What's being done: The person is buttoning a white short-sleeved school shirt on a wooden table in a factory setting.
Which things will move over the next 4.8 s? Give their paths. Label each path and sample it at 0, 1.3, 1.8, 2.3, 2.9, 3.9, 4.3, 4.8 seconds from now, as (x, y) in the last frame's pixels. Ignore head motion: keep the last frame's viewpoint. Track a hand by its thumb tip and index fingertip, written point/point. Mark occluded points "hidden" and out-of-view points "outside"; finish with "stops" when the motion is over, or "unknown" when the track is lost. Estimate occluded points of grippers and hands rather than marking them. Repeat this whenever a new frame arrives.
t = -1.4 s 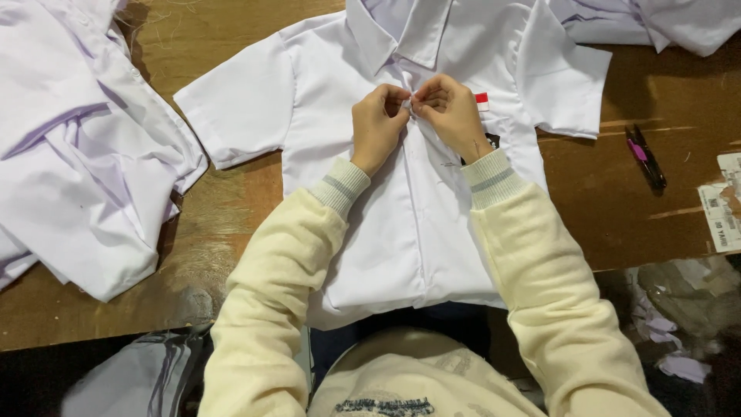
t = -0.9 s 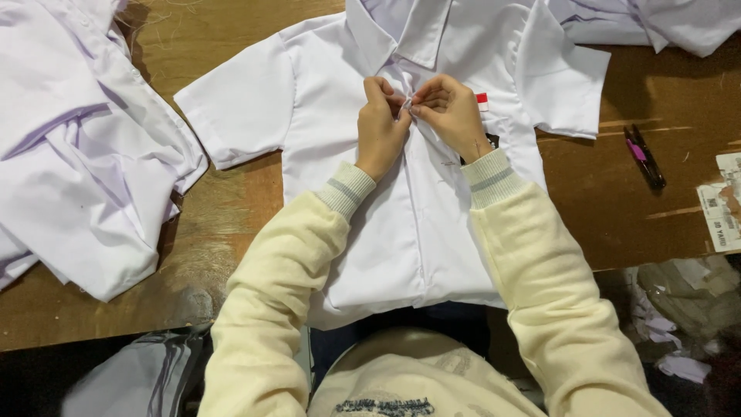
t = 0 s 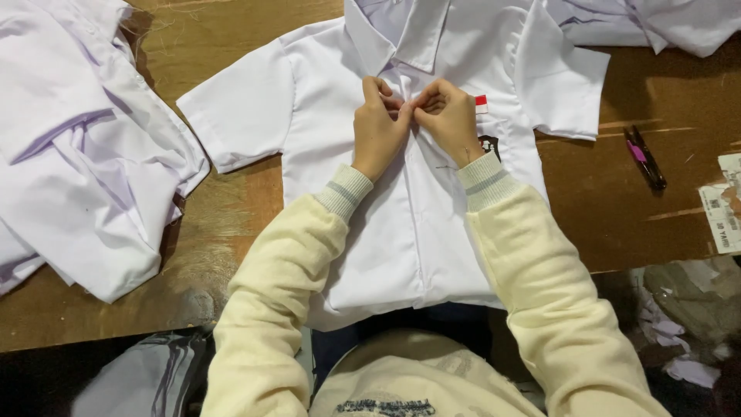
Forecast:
left hand: (410, 103)/(387, 97) (414, 115)/(408, 100) (404, 116)/(407, 99) (405, 113)/(396, 100) (403, 116)/(385, 103) (399, 104)/(384, 100) (401, 105)/(392, 95) (382, 70)/(390, 51)
right hand: (410, 109)/(419, 105) (409, 111)/(418, 98) (406, 108)/(417, 97) (408, 101)/(409, 95) (408, 104)/(409, 98) (410, 108)/(409, 97) (411, 104)/(409, 96) (392, 149)/(425, 144)

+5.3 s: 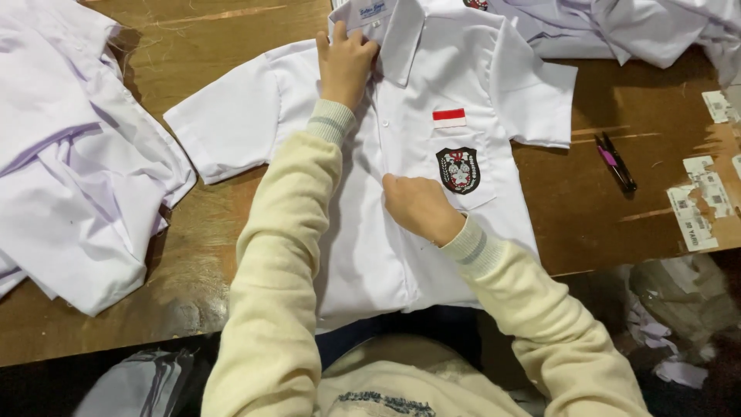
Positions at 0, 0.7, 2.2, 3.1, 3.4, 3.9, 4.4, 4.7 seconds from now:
left hand: (368, 55)/(369, 59) (397, 113)/(389, 88) (375, 168)/(373, 151) (391, 172)/(385, 170) (393, 169)/(386, 167) (396, 173)/(393, 170) (394, 170)/(391, 166) (394, 169)/(391, 165)
right hand: (398, 193)/(400, 197) (389, 193)/(400, 194) (383, 187)/(400, 177) (404, 172)/(408, 172) (403, 166)/(406, 163) stops

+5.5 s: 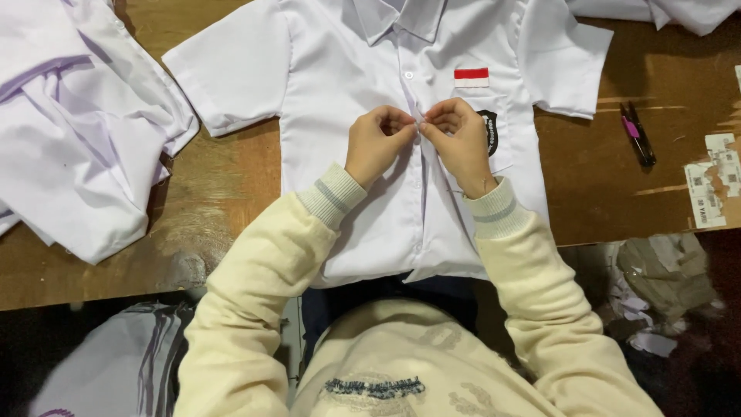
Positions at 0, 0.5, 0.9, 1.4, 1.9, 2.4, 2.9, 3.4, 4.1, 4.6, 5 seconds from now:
left hand: (415, 131)/(412, 125) (414, 131)/(409, 126) (413, 130)/(408, 125) (411, 129)/(410, 124) (412, 124)/(407, 122) (410, 125)/(405, 123) (408, 127)/(404, 125) (407, 130)/(405, 126) (408, 129)/(389, 117) (408, 130)/(391, 123) (405, 128)/(394, 123)
right hand: (421, 125)/(430, 112) (423, 126)/(436, 117) (430, 124)/(436, 111) (414, 135)/(431, 114) stops

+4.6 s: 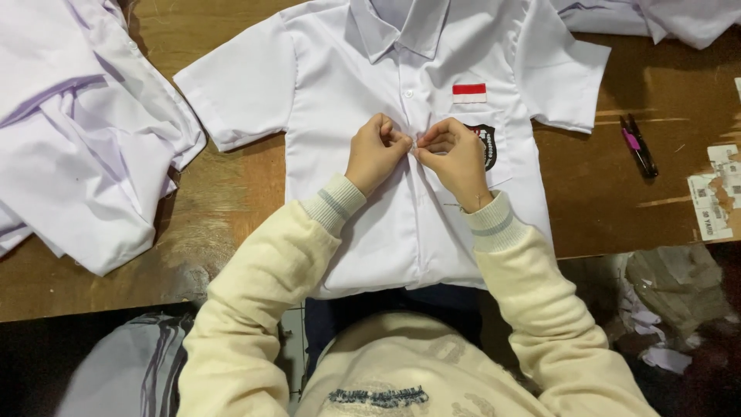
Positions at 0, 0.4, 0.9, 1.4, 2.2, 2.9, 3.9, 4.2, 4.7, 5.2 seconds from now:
left hand: (409, 142)/(391, 136) (406, 140)/(394, 135) (405, 140)/(397, 138) (422, 152)/(415, 137) (415, 148)/(396, 137) (415, 148)/(397, 144) (413, 147)/(396, 140) (414, 147)/(396, 139) (411, 148)/(392, 134) (412, 148)/(392, 131)
right hand: (418, 151)/(426, 137) (416, 152)/(424, 138) (416, 151)/(423, 139) (415, 151)/(422, 135) (417, 146)/(421, 137) (418, 146)/(424, 137) (419, 144)/(421, 136) (419, 139)/(420, 138) stops

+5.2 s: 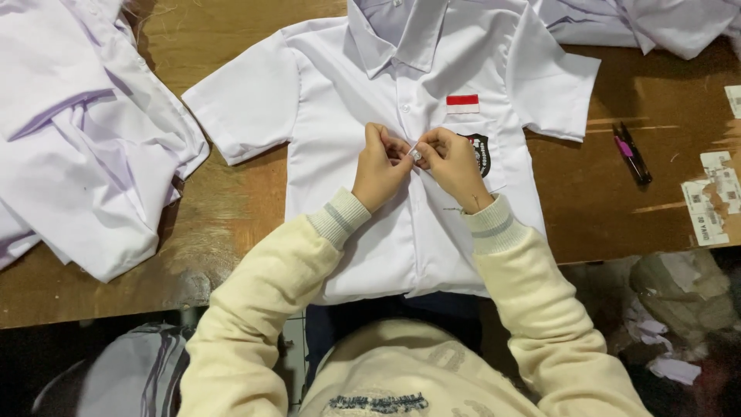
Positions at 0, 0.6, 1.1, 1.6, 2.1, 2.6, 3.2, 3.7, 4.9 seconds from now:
white short-sleeved school shirt with flag and crest patches: (413, 158) (412, 158) (412, 157) (411, 156) (411, 158) (410, 163) (401, 167) (407, 168) (407, 164)
left hand: (410, 157)/(390, 140) (405, 151)/(389, 133) (406, 151)/(392, 134) (406, 153)/(395, 136) (405, 152)/(398, 138) (377, 57)/(384, 52) (381, 41)/(382, 42) (420, 128)/(416, 114) (280, 76)/(256, 65)
right hand: (418, 144)/(418, 144) (414, 153)/(414, 141) (414, 152)/(418, 142) (414, 153)/(417, 147) (426, 156)/(420, 150) (401, 268)/(430, 272) (426, 279)/(421, 297) (389, 241)/(406, 195) (500, 43)/outside

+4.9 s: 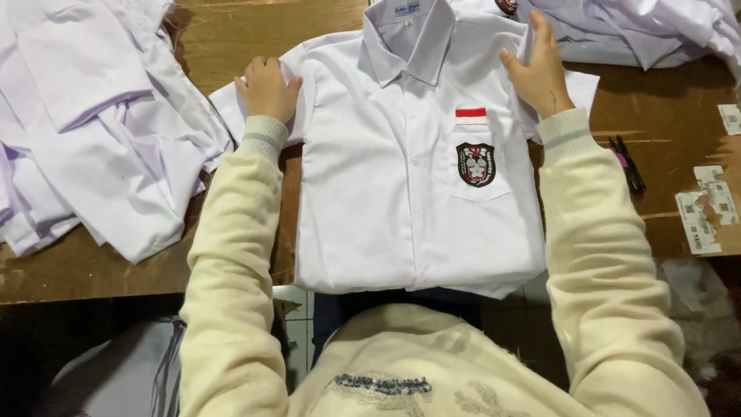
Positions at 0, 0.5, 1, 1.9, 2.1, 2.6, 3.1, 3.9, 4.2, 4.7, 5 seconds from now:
white short-sleeved school shirt with flag and crest patches: (415, 162) (424, 156) (419, 111) (417, 106) stops
left hand: (299, 78)/(278, 67) (276, 16)/(267, 44) outside (415, 161)/(413, 155) (420, 159)/(418, 151) (423, 154)/(419, 152) (425, 157)/(423, 152) (422, 155)/(421, 148) (424, 154)/(422, 146) (424, 156)/(412, 149) (425, 159)/(414, 149)
right hand: (503, 51)/(533, 11) (579, 13)/(585, 26) outside (437, 157)/(437, 154) (435, 155)/(433, 151) (432, 151)/(435, 148) (432, 152)/(431, 146) (429, 151)/(427, 144) stops

